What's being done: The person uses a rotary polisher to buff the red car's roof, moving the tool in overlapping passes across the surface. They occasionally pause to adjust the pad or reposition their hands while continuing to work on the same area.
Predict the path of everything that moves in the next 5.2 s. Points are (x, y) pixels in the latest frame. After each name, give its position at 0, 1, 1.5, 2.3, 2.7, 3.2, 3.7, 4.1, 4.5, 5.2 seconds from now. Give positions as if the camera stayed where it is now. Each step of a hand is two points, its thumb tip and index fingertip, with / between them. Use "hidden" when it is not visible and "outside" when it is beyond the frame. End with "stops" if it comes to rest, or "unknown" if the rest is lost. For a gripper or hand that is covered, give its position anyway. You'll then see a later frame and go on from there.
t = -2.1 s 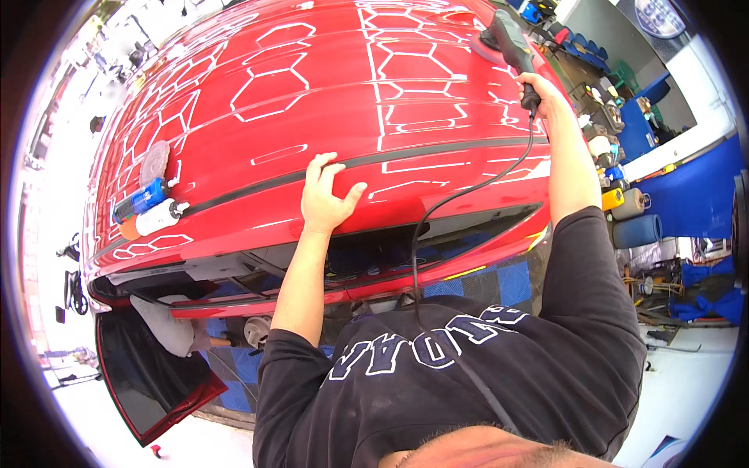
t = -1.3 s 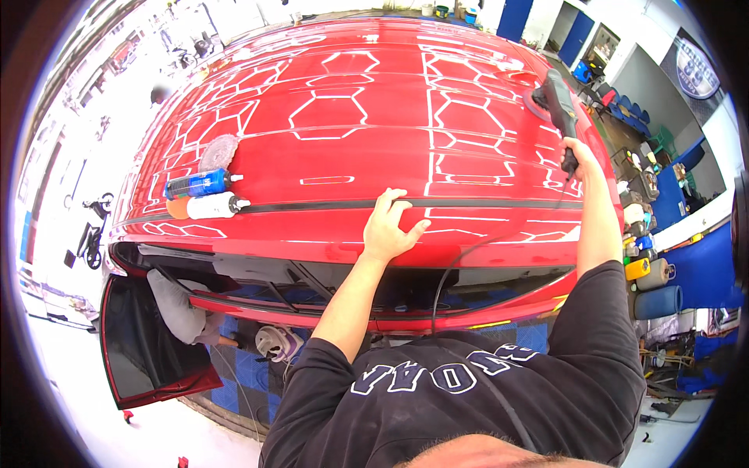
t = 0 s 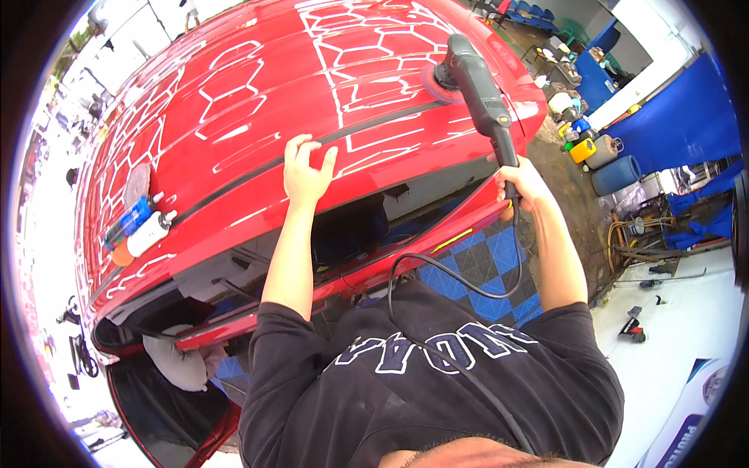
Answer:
dark grey rotary polisher: (481, 94) (224, 179) (303, 131) (367, 119) (281, 141) (249, 141) (402, 77) (473, 60) (435, 58) (211, 118)
purple wool polishing pad: (439, 84) hidden hidden (295, 129) (221, 172) (285, 123) (358, 82) (441, 60) (402, 61) (186, 144)
left hand: (333, 150)/(318, 147) (209, 155)/(172, 145) (300, 102)/(258, 86) (370, 84)/(322, 62) (277, 106)/(231, 102) (222, 118)/(195, 121) (279, 151)/(254, 130) (258, 187)/(232, 176) (252, 186)/(236, 181) (254, 188)/(244, 184)
right hand: (500, 175)/(491, 161) (287, 241)/(285, 228) (351, 193)/(353, 185) (403, 176)/(394, 159) (327, 196)/(319, 177) (293, 200)/(293, 185) (436, 138)/(427, 131) (478, 100)/(476, 99) (449, 111)/(447, 108) (257, 164)/(258, 157)

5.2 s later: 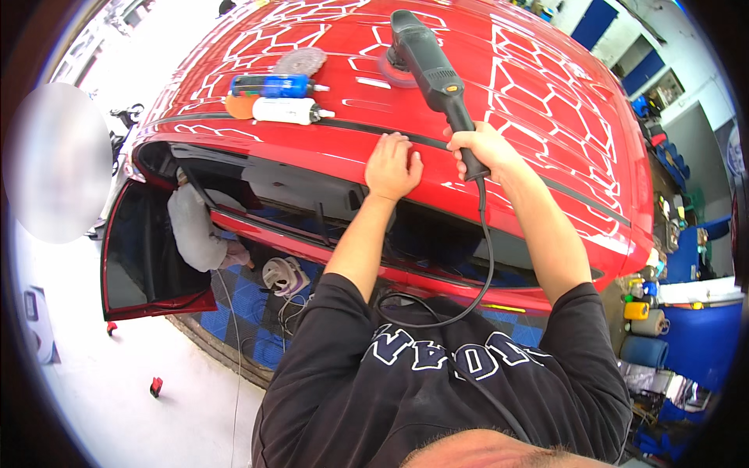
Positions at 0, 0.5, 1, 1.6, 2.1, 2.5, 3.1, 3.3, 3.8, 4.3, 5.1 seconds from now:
dark grey rotary polisher: (435, 70) (427, 47) (571, 114) (637, 168) (591, 116) (517, 72) (424, 32) (411, 26) (494, 44) (587, 99) (632, 128)
purple wool polishing pad: (396, 70) (395, 49) (542, 102) (555, 104) (567, 106) (487, 66) (396, 34) (391, 27) (468, 36) (565, 85) (614, 120)
right hand: (450, 143)/(449, 135) (437, 102)/(440, 105) (570, 171)/(566, 164) (626, 187)/(625, 194) (579, 158)/(580, 162) (509, 124)/(513, 124) (424, 78)/(429, 80) (408, 71)/(414, 75) (491, 91)/(494, 95) (577, 144)/(577, 145) (621, 143)/(621, 146)

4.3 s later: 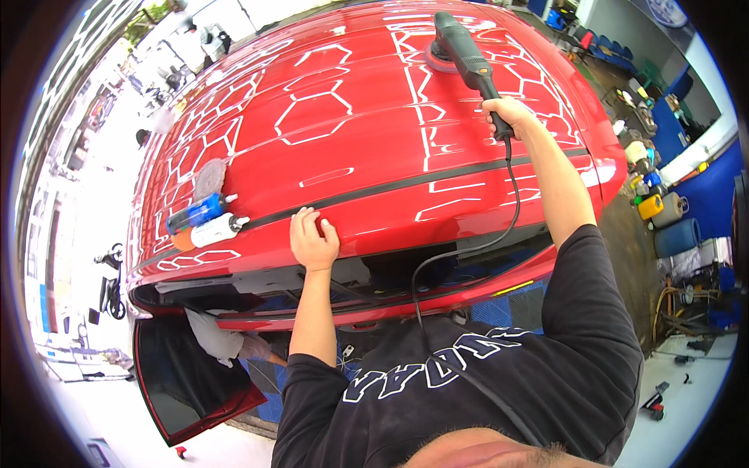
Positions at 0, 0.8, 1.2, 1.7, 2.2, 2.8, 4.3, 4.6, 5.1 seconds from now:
dark grey rotary polisher: (469, 58) (535, 55) (440, 39) (325, 52) (321, 60) (305, 54) (407, 39) (331, 62) (315, 85)
purple wool polishing pad: (440, 60) (514, 59) (417, 51) (308, 71) (294, 75) (291, 66) (388, 48) (314, 77) (296, 99)
right hand: (483, 111)/(485, 111) (533, 78)/(535, 80) (452, 68)/(457, 70) (349, 81)/(354, 80) (331, 80)/(336, 80) (314, 85)/(319, 84) (410, 73)/(414, 75) (349, 103)/(354, 103) (346, 130)/(352, 128)

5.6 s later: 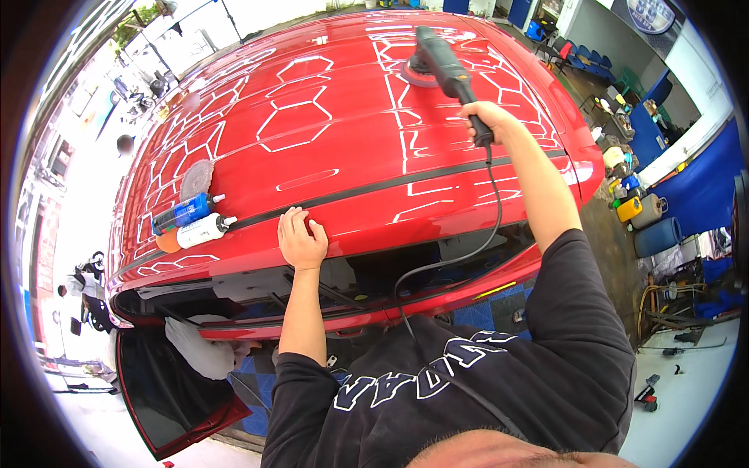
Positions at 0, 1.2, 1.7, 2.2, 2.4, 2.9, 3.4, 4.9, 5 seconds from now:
dark grey rotary polisher: (447, 69) (449, 96) (334, 116) (372, 109) (419, 98) (514, 98) (564, 125) (359, 163) (359, 162)
purple wool polishing pad: (417, 75) (414, 96) (358, 102) (397, 99) (436, 93) (491, 96) (537, 116) (313, 168) (315, 167)
left hand: (311, 221)/(305, 212) (311, 219)/(305, 211) (293, 214)/(291, 205) (296, 218)/(292, 209) (298, 218)/(295, 210) unknown
right hand: (459, 114)/(464, 114) (467, 153)/(470, 153) (323, 174)/(329, 177) (354, 166)/(356, 170) (408, 156)/(413, 160) (511, 142)/(513, 145) (564, 162)/(560, 162) (392, 227)/(402, 227) (394, 226)/(403, 226)

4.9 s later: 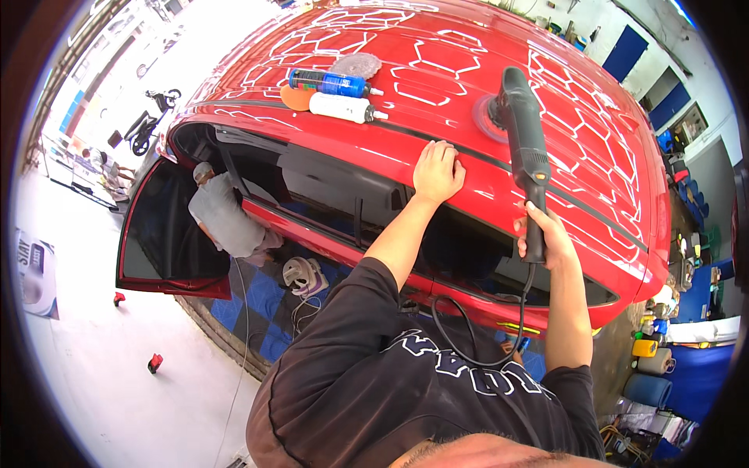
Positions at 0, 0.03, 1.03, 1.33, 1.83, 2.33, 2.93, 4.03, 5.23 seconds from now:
dark grey rotary polisher: (527, 140) (527, 140) (574, 183) (630, 265) (555, 321) (531, 315) (520, 315) (530, 323) (535, 318)
purple wool polishing pad: (489, 118) (491, 119) (550, 125) (626, 159) (527, 259) (490, 264) (488, 266) (401, 76) (370, 56)
orange foam polishing pad: (296, 97) (296, 97) (296, 97) (296, 97) (296, 97) (296, 97) (296, 97) (296, 97) (269, 82)
left hand: (459, 162)/(455, 153) (459, 161)/(455, 152) (575, 231)/(567, 194) (591, 337)/(605, 270) (479, 247)/(502, 252) (474, 256)/(491, 262) (476, 248)/(490, 258) (388, 91)/(380, 73) (269, 82)/(259, 87)
right hand: (523, 203)/(523, 210) (525, 203)/(525, 210) (581, 251)/(581, 223) (621, 326)/(607, 251) (562, 366)/(539, 324) (548, 359)/(518, 324) (538, 359)/(512, 324) (543, 361)/(516, 326) (546, 357)/(513, 335)

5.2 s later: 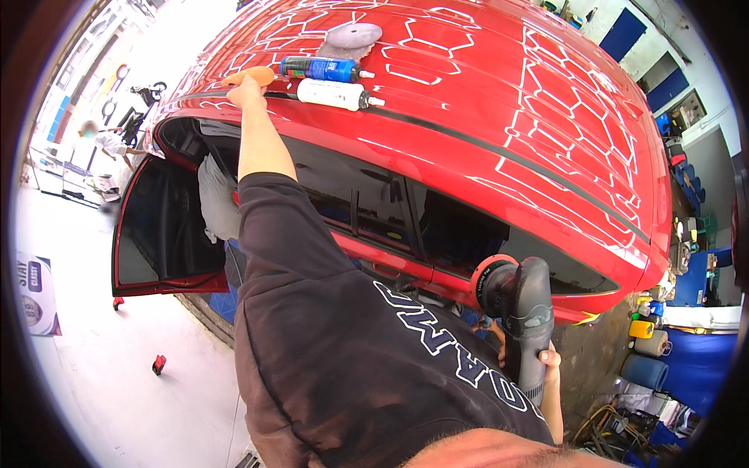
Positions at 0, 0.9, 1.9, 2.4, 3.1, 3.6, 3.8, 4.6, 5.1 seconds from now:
dark grey rotary polisher: (532, 316) (520, 306) (513, 316) (515, 319) (517, 318) (518, 320) (514, 318) (513, 320) (521, 321)
orange foam polishing pad: (252, 77) (292, 77) (457, 249) (466, 252) (464, 253) (451, 224) (446, 233) (463, 245) (467, 249)
left hand: (252, 76)/(242, 83) (288, 86)/(264, 80) (419, 230)/(471, 236) (443, 238)/(481, 235) (451, 242)/(475, 244) (437, 220)/(450, 222) (426, 214)/(450, 219) (447, 237)/(467, 231) (449, 234)/(471, 238)
right hand: (543, 356)/(510, 332) (538, 345)/(506, 315) (536, 357)/(503, 315) (537, 361)/(503, 318) (538, 359)/(505, 312) (540, 365)/(504, 318) (535, 366)/(505, 316) (536, 368)/(503, 323) (538, 362)/(509, 321)

